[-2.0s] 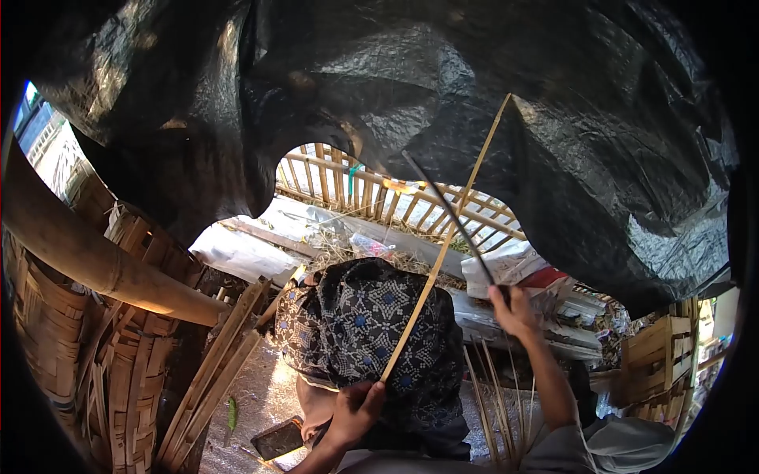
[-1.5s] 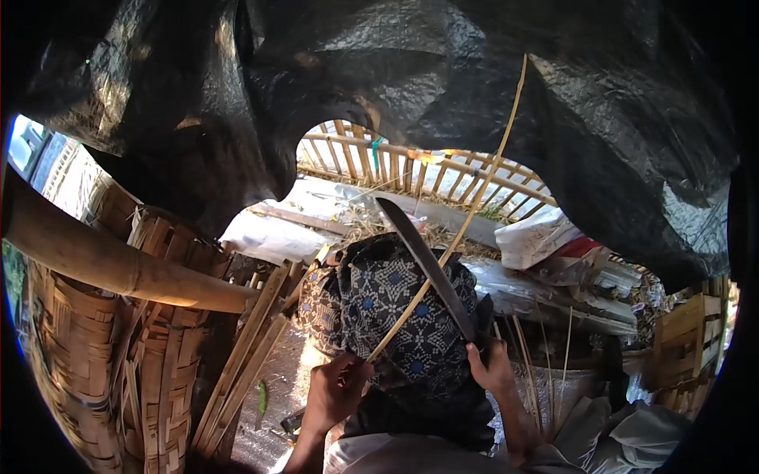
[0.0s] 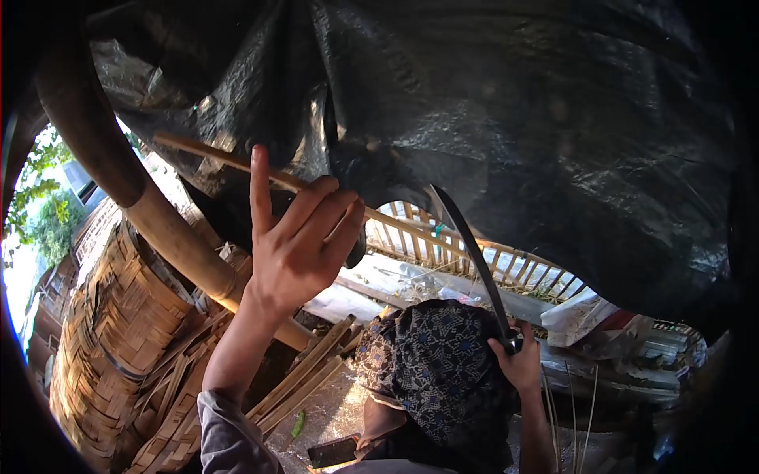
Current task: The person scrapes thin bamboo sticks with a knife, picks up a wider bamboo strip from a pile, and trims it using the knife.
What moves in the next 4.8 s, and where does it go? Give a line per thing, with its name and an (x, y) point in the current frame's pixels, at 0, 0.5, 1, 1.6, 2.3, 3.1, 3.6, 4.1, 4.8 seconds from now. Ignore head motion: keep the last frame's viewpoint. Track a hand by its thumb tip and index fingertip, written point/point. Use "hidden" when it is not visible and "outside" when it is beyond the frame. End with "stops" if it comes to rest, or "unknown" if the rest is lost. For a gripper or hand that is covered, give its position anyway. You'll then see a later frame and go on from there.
large dark-bladed knife: (484, 270) (508, 198) (575, 153) (542, 184) (473, 224) (464, 236) (463, 240) (470, 244) (563, 258)
long thin bamboo strip: (344, 204) (420, 89) (567, 172) (512, 225) (457, 226) (463, 194) (467, 211) (407, 254) (452, 297)
left hand: (347, 214)/(354, 208) (446, 158)/(453, 142) (459, 238)/(442, 188) (422, 323)/(423, 336) (412, 319)/(421, 321) (421, 278)/(424, 283) (433, 238)/(452, 249) (393, 330)/(396, 332) (424, 384)/(425, 380)
right hand: (490, 344)/(513, 323) (483, 287)/(491, 290) (490, 239)/(493, 253) (478, 253)/(478, 271) (434, 285)/(434, 298) (430, 285)/(431, 303) (430, 287)/(431, 303) (442, 280)/(438, 300) (531, 338)/(504, 344)

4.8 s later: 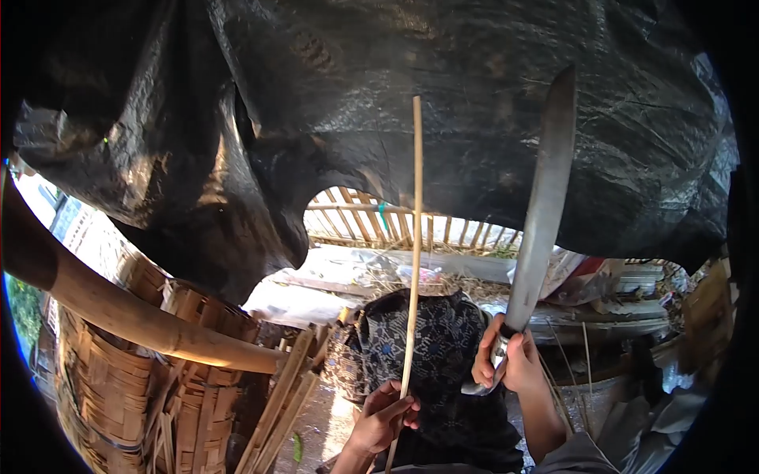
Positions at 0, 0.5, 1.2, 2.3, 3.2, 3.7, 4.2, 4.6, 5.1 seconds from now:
large dark-bladed knife: (540, 237) (409, 353) (410, 349) (406, 345) (415, 309) (437, 266) (447, 241) (414, 323) (416, 356)
long thin bamboo strip: (414, 296) (410, 323) (444, 329) (428, 333) (425, 335) (419, 335) (415, 329) (418, 324) (423, 316)
left hand: (409, 397)/(408, 393) (394, 398)/(408, 401) (422, 393)/(429, 406) (402, 409)/(401, 434) (403, 411)/(410, 421) (391, 413)/(393, 430) (391, 416)/(393, 439) (392, 411)/(398, 433) (395, 410)/(400, 432)
right hand: (518, 337)/(487, 345) (464, 387)/(489, 367) (473, 381)/(495, 353) (463, 366)/(477, 350) (467, 345)/(487, 316) (478, 296)/(501, 310) (480, 270)/(506, 287) (470, 327)/(489, 313) (463, 353)/(485, 331)

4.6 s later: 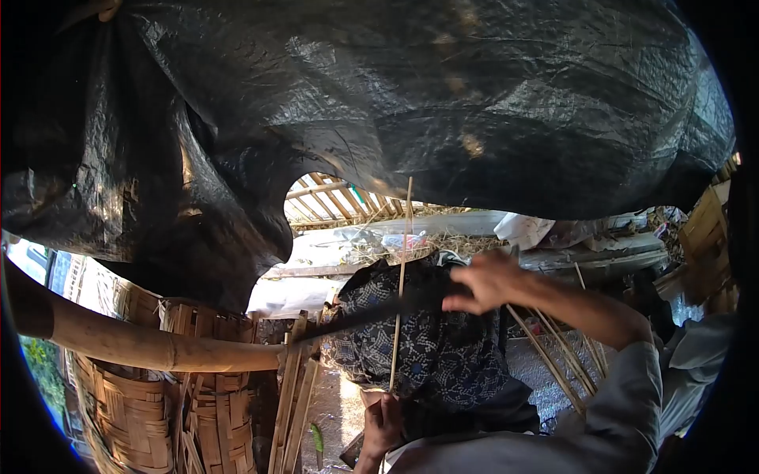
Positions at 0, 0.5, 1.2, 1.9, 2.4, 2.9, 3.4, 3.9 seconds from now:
large dark-bladed knife: (391, 309) (396, 343) (472, 257) (372, 338) (388, 370) (425, 277) (474, 273) (385, 346)
long thin bamboo strip: (400, 306) (403, 297) (397, 298) (396, 313) (408, 324) (389, 325) (403, 307) (405, 314)
left hand: (386, 396)/(397, 415) (389, 395)/(398, 415) (381, 370)/(401, 390) (388, 380)/(401, 397) (399, 393)/(411, 413) (385, 388)/(394, 408) (400, 368)/(404, 380) (401, 373)/(406, 386)
right hand: (447, 308)/(468, 289) (443, 336)/(465, 309) (493, 289)/(496, 314) (441, 357)/(457, 332) (436, 368)/(460, 334) (462, 305)/(475, 306) (489, 329)/(494, 350) (436, 373)/(454, 355)

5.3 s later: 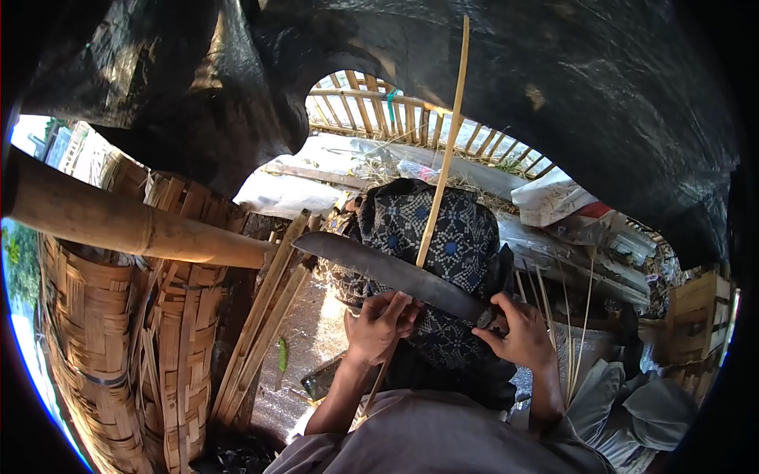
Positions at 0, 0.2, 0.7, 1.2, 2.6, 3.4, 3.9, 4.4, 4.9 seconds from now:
large dark-bladed knife: (409, 280) (410, 280) (434, 245) (511, 222) (473, 163) (428, 311) (409, 303) (409, 243) (407, 248)
long thin bamboo strip: (431, 225) (432, 222) (419, 251) (452, 213) (457, 203) (471, 186) (468, 193) stops
left hand: (403, 292)/(418, 305) (399, 298)/(417, 309) (373, 384)/(375, 386) (421, 283)/(437, 291) (408, 331)/(407, 325) (410, 328)/(412, 332) (406, 331)/(408, 321) stops
right hand: (474, 334)/(495, 306) (472, 334)/(495, 306) (481, 323)/(499, 302) (481, 328)/(491, 319) (513, 231)/(528, 234) (483, 318)/(512, 282) (467, 319)/(502, 286) (479, 279)/(508, 262) (474, 290)/(505, 266)

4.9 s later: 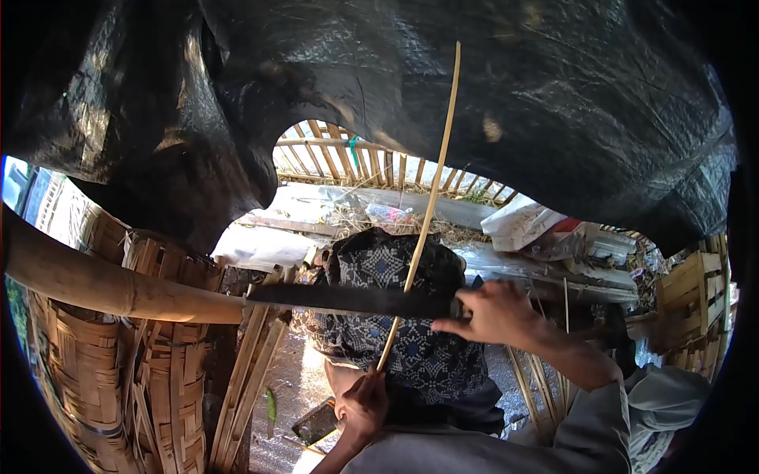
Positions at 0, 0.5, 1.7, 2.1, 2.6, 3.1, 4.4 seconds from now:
large dark-bladed knife: (370, 301) (416, 200) (434, 191) (372, 294) (419, 231) (356, 284) (360, 311)
long thin bamboo strip: (422, 239) (417, 249) (413, 243) (412, 243) (399, 211) (397, 220) (398, 244)
left hand: (380, 375)/(378, 366) (383, 376)/(379, 366) (381, 379)/(379, 381) (390, 347)/(382, 336) (386, 310)/(396, 305) (388, 301)/(397, 318) (384, 312)/(390, 327)
right hand: (438, 335)/(469, 305) (464, 254)/(496, 270) (478, 243)/(503, 259) (432, 334)/(456, 304) (453, 326)/(467, 301) (431, 329)/(451, 300) (424, 327)/(447, 299)

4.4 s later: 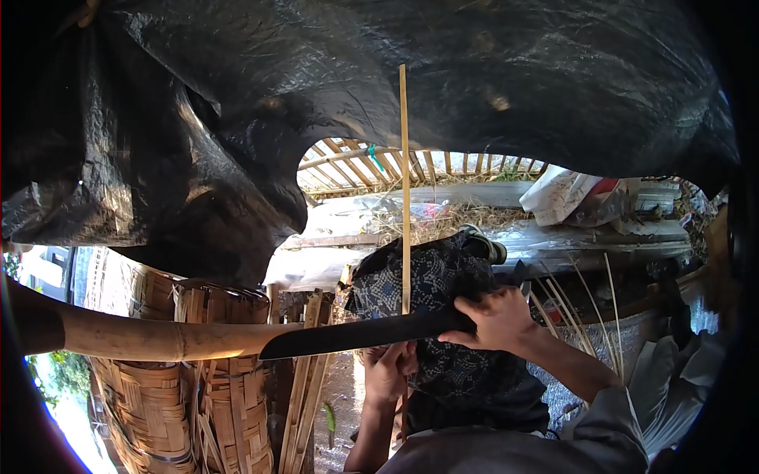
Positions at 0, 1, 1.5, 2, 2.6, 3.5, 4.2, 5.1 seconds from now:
large dark-bladed knife: (379, 332) (390, 330) (382, 306) (380, 308) (381, 306) (385, 266) (390, 272) (380, 245)
long thin bamboo strip: (407, 261) (406, 257) (404, 256) (401, 259) (403, 259) (405, 265) (403, 259) (389, 256)
left hand: (401, 330)/(409, 344) (397, 338)/(394, 364) (398, 337)/(396, 362) (395, 326)/(393, 354) (398, 329)/(395, 357) (401, 332)/(397, 359) (400, 333)/(397, 361) (391, 316)/(389, 347)
right hand: (444, 339)/(467, 307) (448, 334)/(477, 293) (448, 308)/(474, 274) (442, 309)/(464, 274) (446, 301)/(469, 272) (448, 298)/(469, 269) (457, 289)/(471, 258) (441, 254)/(457, 229)

